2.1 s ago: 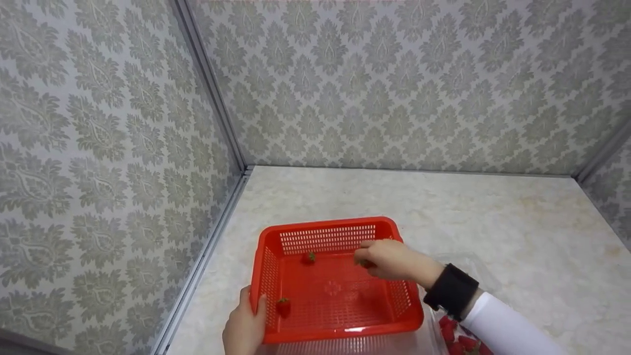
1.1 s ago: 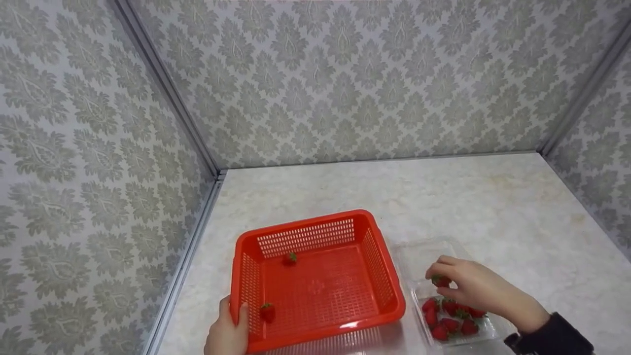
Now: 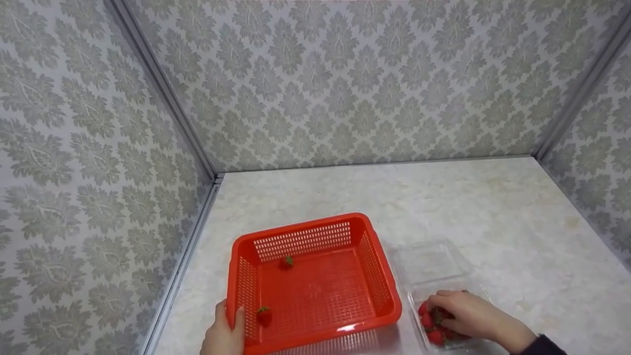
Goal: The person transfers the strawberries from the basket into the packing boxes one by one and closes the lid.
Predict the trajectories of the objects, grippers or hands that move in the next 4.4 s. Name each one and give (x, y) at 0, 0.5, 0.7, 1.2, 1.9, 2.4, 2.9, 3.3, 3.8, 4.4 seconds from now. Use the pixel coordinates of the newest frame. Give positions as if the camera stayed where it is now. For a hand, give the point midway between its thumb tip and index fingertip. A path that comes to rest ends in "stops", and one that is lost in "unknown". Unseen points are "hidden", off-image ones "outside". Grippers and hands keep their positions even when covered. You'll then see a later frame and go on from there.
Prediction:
right hand: (427, 317) (425, 286) (412, 260) (348, 234) (289, 253) (278, 264) (276, 262) (275, 262) (285, 259) (331, 236)

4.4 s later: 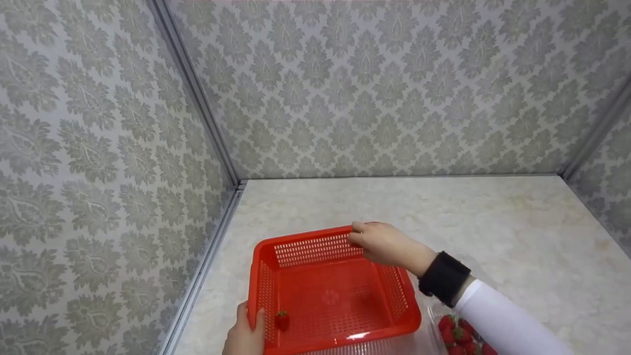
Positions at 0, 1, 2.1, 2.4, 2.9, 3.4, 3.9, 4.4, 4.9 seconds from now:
red strawberry: hidden (488, 294) (507, 342) (506, 343) (509, 347) stops
right hand: (353, 244) (475, 299) (496, 344) (496, 344) (489, 327) (450, 276) (371, 256) (308, 279) (273, 302)

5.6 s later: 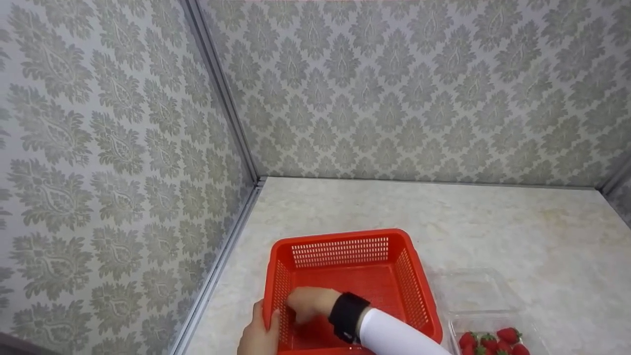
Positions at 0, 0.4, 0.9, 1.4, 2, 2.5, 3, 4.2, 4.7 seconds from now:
red strawberry: hidden hidden (300, 303) (331, 284) (410, 268) (468, 285) (492, 318) (505, 339) (506, 339)
right hand: (289, 317) (292, 318) (295, 309) (324, 292) (397, 273) (454, 287) (476, 317) (487, 338) (487, 336)

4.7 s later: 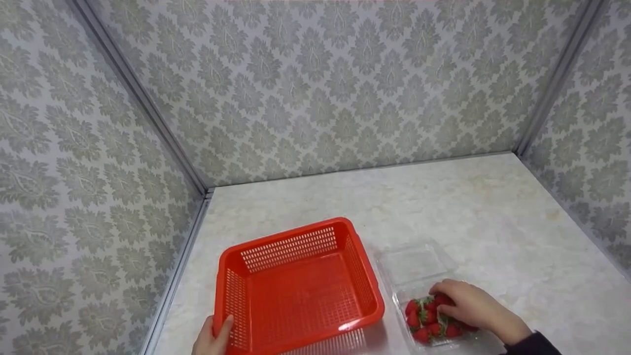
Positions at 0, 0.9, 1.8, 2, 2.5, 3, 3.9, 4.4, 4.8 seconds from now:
red plastic basket: (298, 288) (297, 285) (297, 285) (297, 285) (285, 278) stops
clear plastic clamshell box: (427, 291) (427, 291) (427, 291) (427, 291) (427, 291) (431, 290) (441, 285) (445, 299) (444, 306)
left hand: (223, 314) (247, 274) (431, 262) (425, 262) (397, 254) (390, 252) (404, 234) (398, 255) (403, 282)
right hand: (426, 301) (442, 290) (444, 255) (441, 250) (440, 248) (437, 249) (465, 239) (483, 256) (481, 285)

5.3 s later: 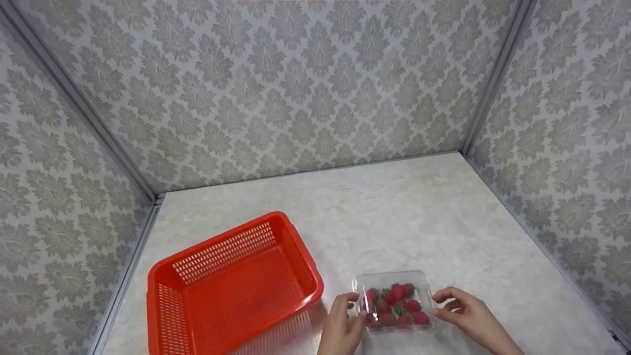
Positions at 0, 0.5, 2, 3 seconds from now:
right hand: (425, 300) (430, 311) (429, 314) (428, 317)

